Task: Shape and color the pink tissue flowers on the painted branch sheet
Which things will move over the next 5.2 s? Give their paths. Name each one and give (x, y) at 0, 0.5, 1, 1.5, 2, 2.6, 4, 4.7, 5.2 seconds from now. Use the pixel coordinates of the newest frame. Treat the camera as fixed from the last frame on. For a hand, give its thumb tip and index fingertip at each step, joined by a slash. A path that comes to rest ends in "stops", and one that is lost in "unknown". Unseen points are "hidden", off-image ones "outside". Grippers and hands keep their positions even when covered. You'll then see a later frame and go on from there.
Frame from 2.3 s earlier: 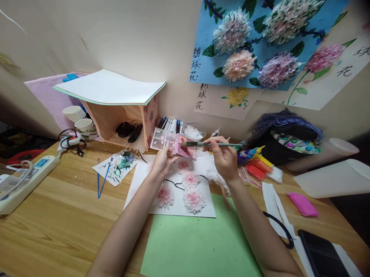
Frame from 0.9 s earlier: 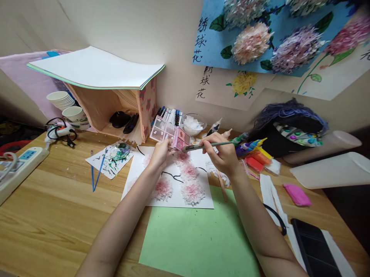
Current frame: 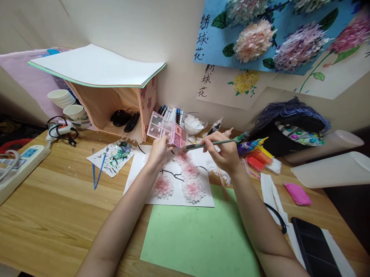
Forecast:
pink blush palette with clear lid: (171, 132) (163, 128) (165, 130) (172, 133) (174, 139) (180, 150) (173, 161) (176, 161) (191, 157)
green-handled makeup brush: (209, 144) (206, 143) (220, 137) (213, 135) (222, 142) (232, 166) (240, 214) (245, 187) (250, 205)
left hand: (170, 139)/(172, 136) (162, 134)/(162, 135) (163, 138)/(165, 133) (168, 139)/(173, 133) (170, 144)/(177, 138) (175, 154)/(178, 154) (166, 171)/(169, 168) (167, 171)/(172, 164) (184, 169)/(180, 175)
right hand: (206, 141)/(202, 146) (199, 142)/(196, 146) (217, 134)/(210, 137) (210, 136)/(203, 133) (220, 140)/(211, 141) (230, 165)/(218, 163) (239, 216)/(226, 211) (251, 194)/(238, 183) (252, 204)/(235, 202)

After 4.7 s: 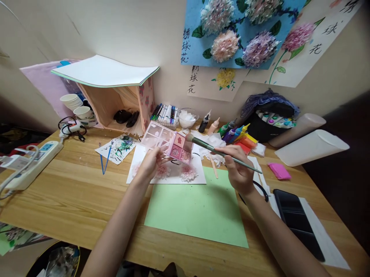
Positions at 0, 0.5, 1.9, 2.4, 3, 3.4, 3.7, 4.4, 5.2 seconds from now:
pink blush palette with clear lid: (170, 143) (182, 138) (177, 139) (160, 141) (141, 142) (134, 143) (130, 146) (88, 156) (76, 164)
green-handled makeup brush: (221, 152) (225, 165) (231, 163) (221, 165) (214, 168) (219, 170) (217, 162) (206, 152) (87, 158)
left hand: (164, 152)/(167, 146) (177, 148)/(173, 153) (171, 149)/(166, 152) (153, 150)/(156, 145) (135, 154)/(138, 138) (127, 155)/(129, 139) (124, 158)/(128, 144) (80, 170)/(77, 161) (72, 170)/(67, 153)
right hand: (225, 157)/(215, 150) (227, 165)/(214, 165) (233, 160)/(220, 161) (222, 159)/(212, 165) (215, 163)/(210, 169) (218, 166)/(211, 172) (219, 155)/(211, 160) (214, 146)/(205, 148) (93, 164)/(85, 163)

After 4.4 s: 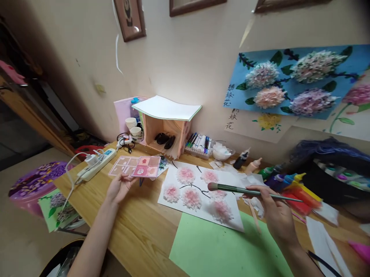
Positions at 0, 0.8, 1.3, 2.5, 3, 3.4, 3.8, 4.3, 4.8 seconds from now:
pink blush palette with clear lid: (138, 166) (124, 169) (125, 169) stops
green-handled makeup brush: (250, 192) (140, 168) (128, 178) stops
white branch sheet with pink tissue flowers: (199, 192) (199, 192) (199, 192) (199, 192) (194, 189) (188, 190) (50, 252) outside outside
left hand: (130, 176)/(130, 168) (120, 173)/(120, 159) (130, 178)/(120, 162) (142, 178)/(137, 169) (166, 177)/(164, 178) unknown
right hand: (260, 189)/(248, 187) (142, 174)/(136, 171) (132, 185)/(128, 184) (244, 198)/(244, 202) (230, 195)/(233, 201) (227, 196)/(231, 199) (123, 214)/(130, 211) (18, 252)/(25, 243) unknown

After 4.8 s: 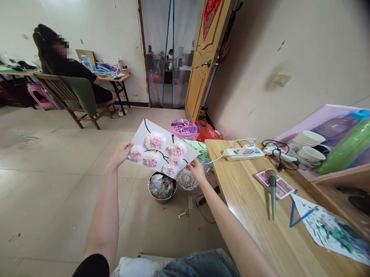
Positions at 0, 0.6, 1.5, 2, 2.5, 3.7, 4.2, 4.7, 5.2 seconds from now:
white branch sheet with pink tissue flowers: (160, 152) (161, 148) (169, 147) (171, 159) (176, 160) (228, 172) hidden hidden hidden
left hand: (135, 144)/(134, 148) (136, 146)/(136, 148) (115, 143)/(127, 147) (106, 148)/(110, 153) (120, 155)/(122, 154) (175, 161)/(173, 168) outside/(336, 273) outside unknown

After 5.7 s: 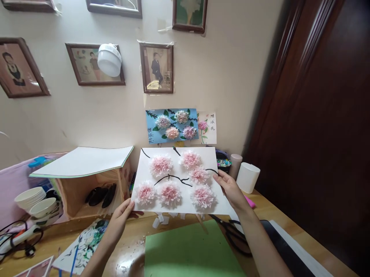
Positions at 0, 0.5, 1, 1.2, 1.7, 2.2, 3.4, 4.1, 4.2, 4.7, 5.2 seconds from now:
white branch sheet with pink tissue flowers: (178, 181) (176, 198) (188, 276) (185, 274) (193, 266) (192, 269) stops
white marker pen: hidden hidden hidden hidden hidden hidden (155, 190) (166, 206) (158, 213) stops
right hand: (213, 174)/(207, 171) (209, 182)/(205, 181) (222, 238)/(223, 239) (224, 231)/(222, 231) (203, 213)/(203, 217) (165, 218)/(167, 220) (144, 205)/(146, 205) (155, 211)/(156, 209) (148, 220)/(152, 218) (143, 220)/(153, 220) (145, 221)/(153, 221)

